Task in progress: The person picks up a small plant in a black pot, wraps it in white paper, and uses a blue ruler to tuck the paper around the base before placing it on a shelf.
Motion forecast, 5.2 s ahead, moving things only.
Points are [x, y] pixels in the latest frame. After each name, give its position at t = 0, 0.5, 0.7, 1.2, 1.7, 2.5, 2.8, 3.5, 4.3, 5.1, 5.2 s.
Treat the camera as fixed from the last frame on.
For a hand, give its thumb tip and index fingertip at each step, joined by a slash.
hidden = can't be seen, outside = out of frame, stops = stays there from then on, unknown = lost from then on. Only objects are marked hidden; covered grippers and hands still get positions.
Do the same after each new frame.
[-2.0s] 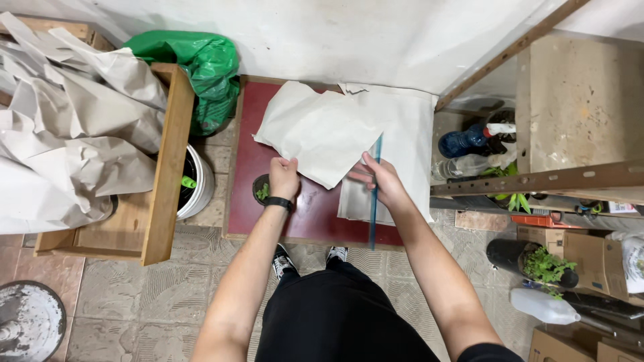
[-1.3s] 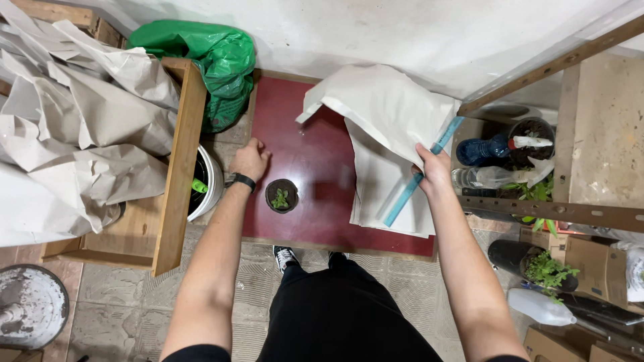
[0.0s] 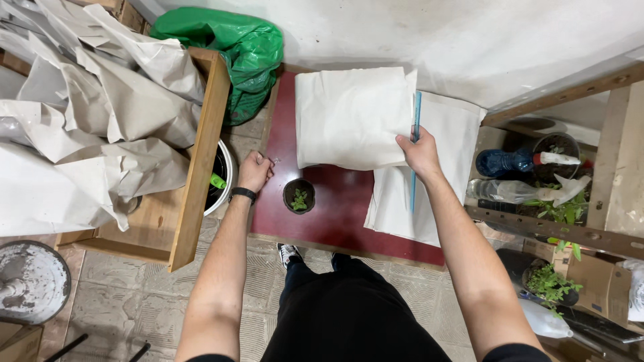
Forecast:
white paper sheet: [352, 119] [382, 135] [363, 140] [359, 143] [363, 150] [376, 166] [378, 172] [381, 174] [397, 122] [338, 122] [338, 125]
blue ruler: [415, 151] [443, 184] [423, 185] [415, 193] [416, 204] [419, 233] [418, 242] [417, 246] [432, 190] [432, 175] [431, 183]
left hand: [269, 162]/[268, 165] [273, 155]/[268, 159] [262, 165]/[270, 167] [250, 183]/[262, 186] [256, 196]/[262, 182] [267, 212]/[272, 210] [273, 215]/[277, 208] [263, 233]/[273, 222] [284, 135]/[301, 136] [284, 130]/[272, 125] [288, 131]/[274, 125]
right hand: [396, 139]/[401, 134] [428, 164]/[434, 160] [409, 166]/[415, 165] [400, 173]/[406, 175] [403, 182]/[410, 185] [411, 209]/[417, 213] [411, 219]/[416, 223] [408, 220]/[415, 222] [420, 166]/[427, 164] [427, 150]/[429, 151] [424, 157]/[427, 158]

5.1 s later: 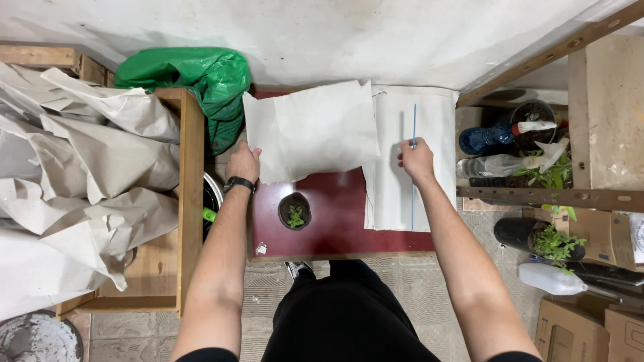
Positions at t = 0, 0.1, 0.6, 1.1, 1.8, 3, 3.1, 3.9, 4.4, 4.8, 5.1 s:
blue ruler: [414, 166] [414, 173] [331, 145] [318, 148] [374, 163] [355, 231] [365, 243] [490, 311] outside outside outside
small plant in black pot: [295, 211] [295, 211] [295, 211] [295, 211] [295, 211] [292, 210] [293, 208] [470, 295] outside outside outside
left hand: [260, 149]/[247, 146] [264, 150]/[249, 146] [274, 178]/[283, 158] [272, 176]/[289, 166] [272, 170]/[292, 162] [298, 231]/[278, 196] [305, 227]/[282, 193] [477, 319]/[466, 274] outside outside outside
right hand: [404, 142]/[406, 143] [403, 149]/[406, 149] [330, 144]/[336, 119] [320, 170]/[313, 157] [365, 178]/[373, 173] [349, 237]/[351, 236] [360, 250]/[360, 250] [485, 321]/[482, 310] outside outside outside

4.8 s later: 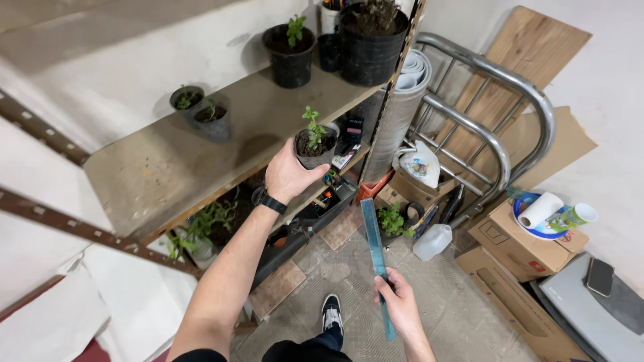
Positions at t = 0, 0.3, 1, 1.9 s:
blue ruler: [378, 267] [390, 219] [419, 203] [303, 324]
small plant in black pot: [315, 147] [330, 84] [327, 72] [327, 72]
left hand: [328, 167]/[292, 138] [343, 99]/[320, 84] [340, 95]/[313, 84] [239, 347]/[241, 345]
right hand: [378, 278]/[372, 272] [389, 226]/[386, 227] [405, 199]/[419, 170] [355, 304]/[348, 293]

